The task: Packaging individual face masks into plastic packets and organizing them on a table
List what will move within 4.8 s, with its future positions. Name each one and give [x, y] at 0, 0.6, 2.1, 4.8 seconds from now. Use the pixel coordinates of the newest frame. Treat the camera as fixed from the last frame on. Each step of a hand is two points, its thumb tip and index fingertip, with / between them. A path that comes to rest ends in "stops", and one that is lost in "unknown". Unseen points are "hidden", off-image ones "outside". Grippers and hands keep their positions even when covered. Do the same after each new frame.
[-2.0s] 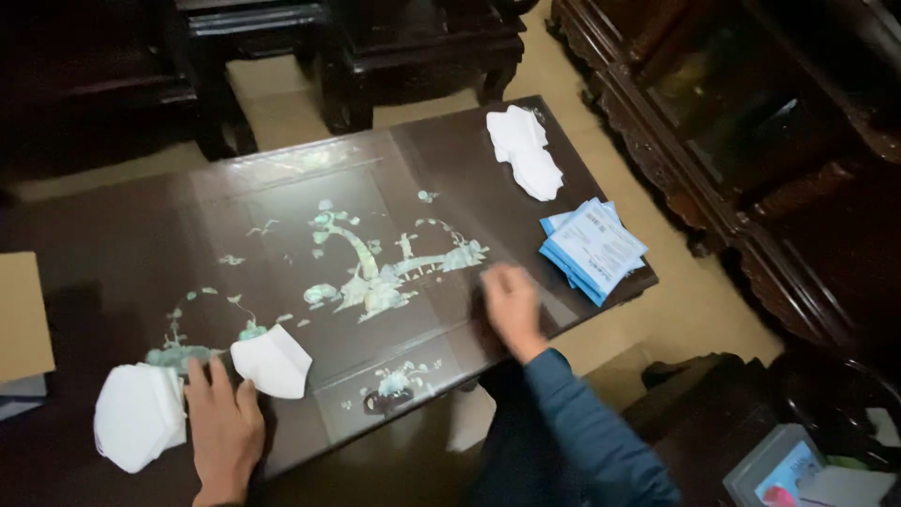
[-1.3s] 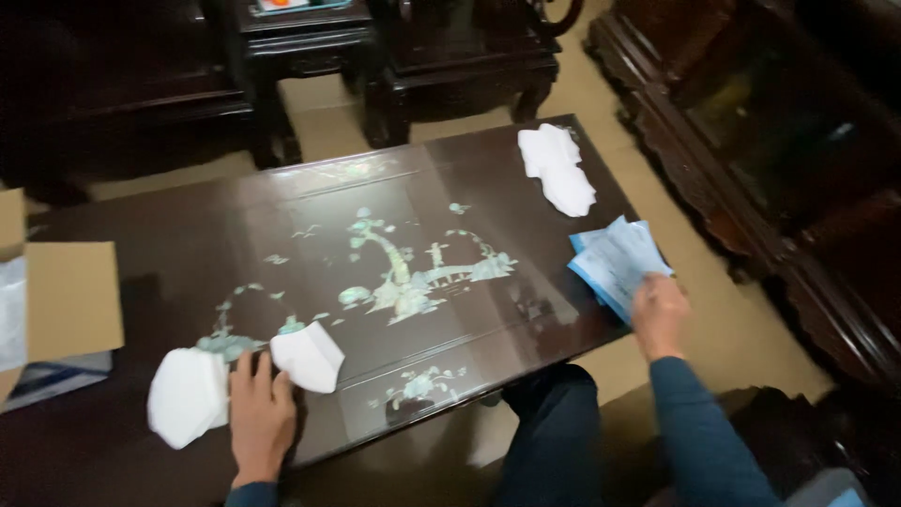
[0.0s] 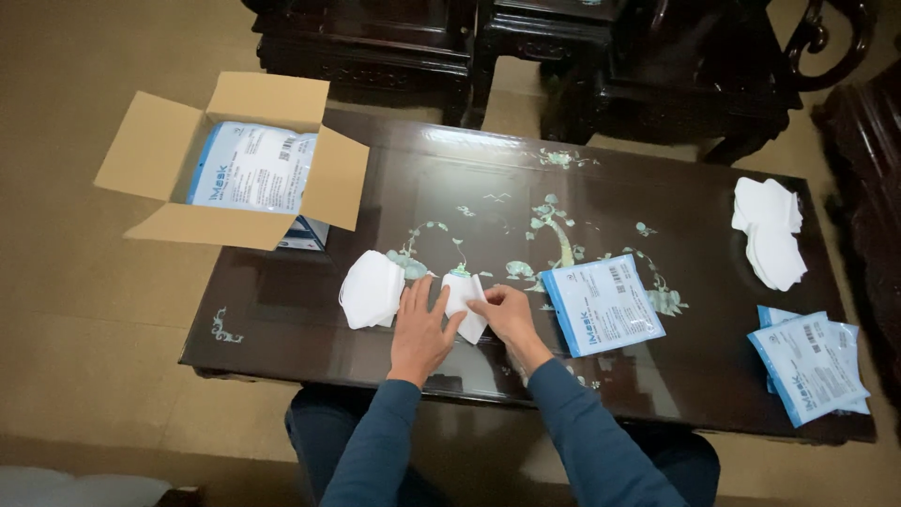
blue and white plastic mask packet: [602, 304] [602, 304] [598, 308] [553, 306]
white folded face mask: [466, 306] [471, 303] [542, 335] hidden
left hand: [465, 312]/[447, 288] [456, 310]/[424, 281] [538, 324]/[530, 326] unknown
right hand: [469, 306]/[482, 299] [480, 302]/[479, 297] [570, 333]/[572, 335] [572, 328]/[569, 313]

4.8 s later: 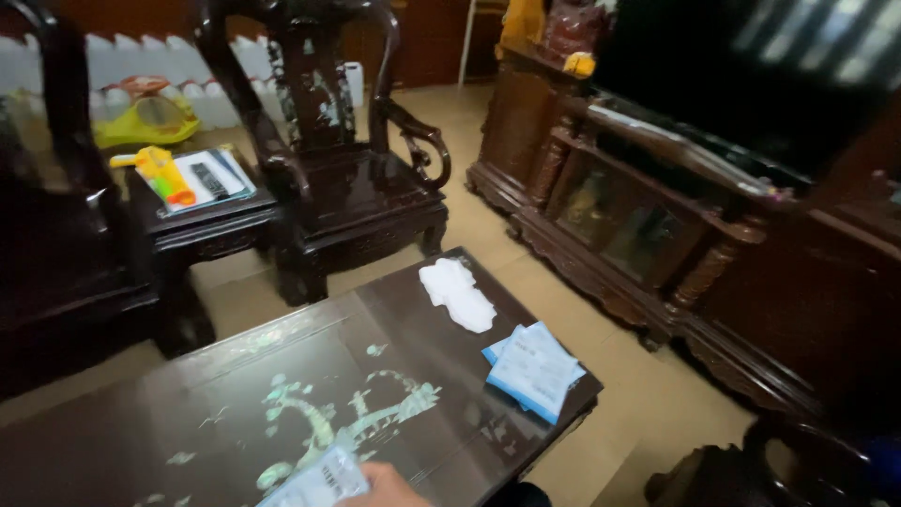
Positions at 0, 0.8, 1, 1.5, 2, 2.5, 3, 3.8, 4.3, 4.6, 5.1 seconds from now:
blue and white plastic mask packet: [318, 486] [324, 477] [350, 463] [369, 444] stops
right hand: [343, 496]/[339, 478] outside/[316, 479] [341, 483]/[337, 455] [355, 473]/[355, 444] [362, 468]/[363, 441] [361, 468]/[364, 440] [284, 503]/[268, 506] outside outside outside outside

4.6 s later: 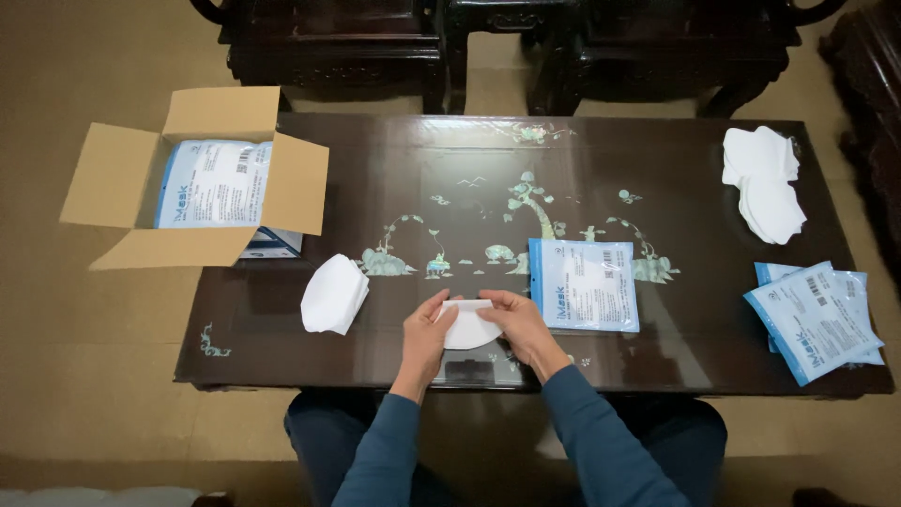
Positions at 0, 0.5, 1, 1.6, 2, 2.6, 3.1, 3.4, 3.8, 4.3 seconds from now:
blue and white plastic mask packet: [583, 284] [583, 284] [583, 285] [566, 291] [556, 298] [533, 308] [524, 315] stops
white folded face mask: [469, 324] [461, 317] [480, 316] [512, 311] [505, 317] [499, 318] hidden hidden hidden hidden
left hand: [457, 307]/[448, 294] [469, 306]/[462, 302] [497, 301]/[486, 306] [519, 308]/[511, 301] [519, 319]/[506, 313] [510, 320]/[517, 319] [502, 326]/[496, 327] [503, 320]/[501, 320] [507, 323]/[503, 323] [503, 325]/[493, 301]
right hand: [475, 313]/[479, 296] [481, 307]/[483, 307] [542, 297]/[555, 297] [537, 311]/[541, 319] [526, 325]/[528, 333] [511, 342]/[515, 339] [559, 308]/[558, 299] [550, 316]/[552, 304] [547, 319]/[566, 303] [510, 329]/[514, 302]

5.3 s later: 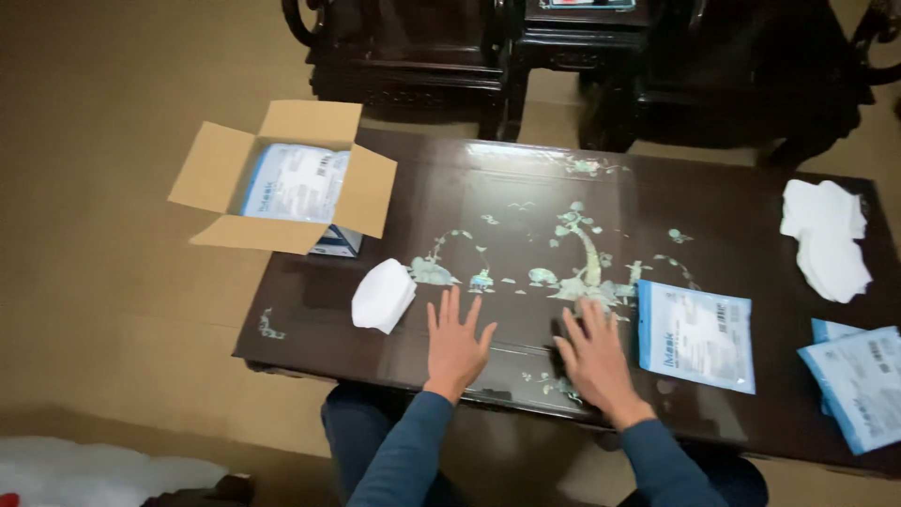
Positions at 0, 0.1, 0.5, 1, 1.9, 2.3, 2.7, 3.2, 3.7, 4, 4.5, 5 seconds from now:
white folded face mask: [381, 296] [381, 296] [388, 286] [387, 289] [498, 333] [524, 300] [523, 298] [524, 345] [514, 341] [514, 340] [514, 331] [511, 329]
left hand: [495, 325]/[477, 300] [494, 323]/[476, 300] [395, 290]/[375, 278] [400, 298]/[368, 288] [492, 330]/[480, 328] [511, 300]/[503, 300] [515, 322]/[511, 319] [505, 328]/[513, 321] [511, 319]/[506, 316] [516, 324]/[505, 321] [518, 325]/[510, 322] [505, 322]/[503, 322]
right hand: [557, 338]/[565, 309] [538, 339]/[548, 309] [535, 337]/[546, 311] [536, 336]/[547, 310] [536, 313]/[529, 298] [522, 321]/[521, 324] [525, 324]/[524, 321] [545, 315]/[534, 315] [524, 328]/[526, 322] [524, 325]/[530, 317] [535, 321]/[539, 321] [643, 329]/[671, 322]

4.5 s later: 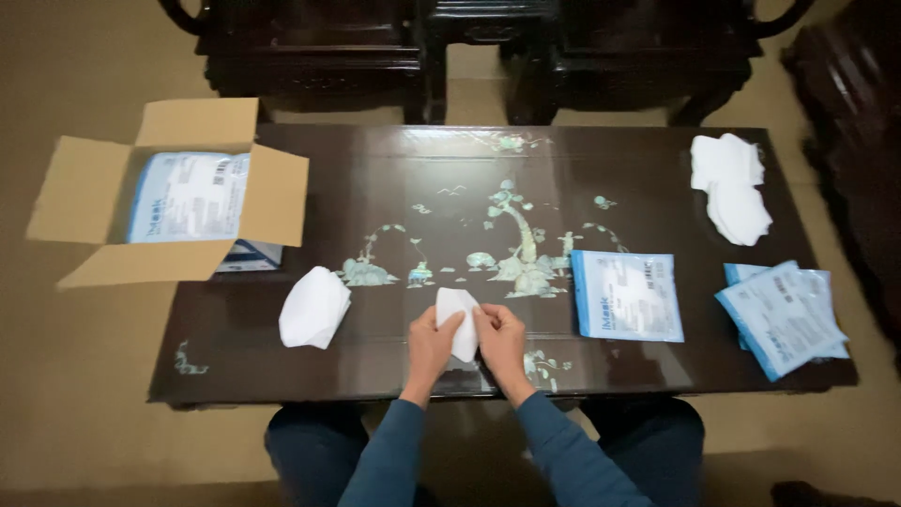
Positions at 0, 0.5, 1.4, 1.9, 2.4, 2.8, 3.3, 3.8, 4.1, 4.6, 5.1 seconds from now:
blue and white plastic mask packet: [626, 296] [625, 295] [549, 304] [542, 309] [526, 316] [512, 323] [501, 324] [501, 315] [504, 316] [592, 299] [626, 301]
white folded face mask: [458, 323] [455, 321] [498, 334] [496, 337] [505, 321] hidden hidden hidden hidden hidden hidden
left hand: [461, 316]/[452, 314] [448, 315]/[446, 315] [492, 326]/[493, 325] [496, 324]/[502, 324] [510, 323]/[526, 320] [492, 328]/[484, 331] [483, 330]/[482, 334] [486, 319]/[478, 317] [473, 317]/[465, 318] [434, 321]/[413, 292] [435, 319]/[412, 292]
right hand: [477, 310]/[481, 308] [580, 300]/[604, 289] [530, 325]/[531, 326] [515, 339]/[519, 339] [506, 354]/[506, 351] [552, 322]/[567, 305] [527, 341]/[529, 325] [517, 324]/[539, 288] [489, 332]/[495, 301] [577, 309]/[586, 283] [549, 315]/[558, 286]

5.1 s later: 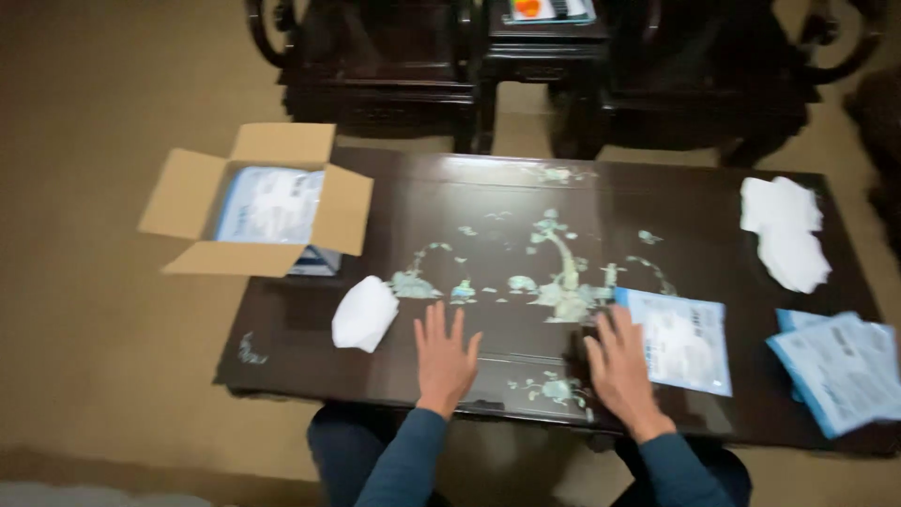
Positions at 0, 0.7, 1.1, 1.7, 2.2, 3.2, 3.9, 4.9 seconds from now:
white folded face mask: [363, 314] [363, 314] [351, 313] [353, 312] [493, 344] [514, 309] [509, 351] [500, 341]
left hand: [478, 338]/[458, 310] [393, 311]/[380, 288] [347, 318]/[324, 311] [360, 319]/[358, 325] [483, 340]/[482, 337] [507, 329]/[499, 323] [492, 316]/[494, 315] [503, 329]/[499, 335]
right hand: [591, 345]/[601, 317] [532, 344]/[542, 318] [534, 344]/[544, 318] [533, 345]/[544, 319] [549, 307]/[528, 293] [523, 330]/[522, 327] [518, 339]/[521, 332] [618, 319]/[632, 311]

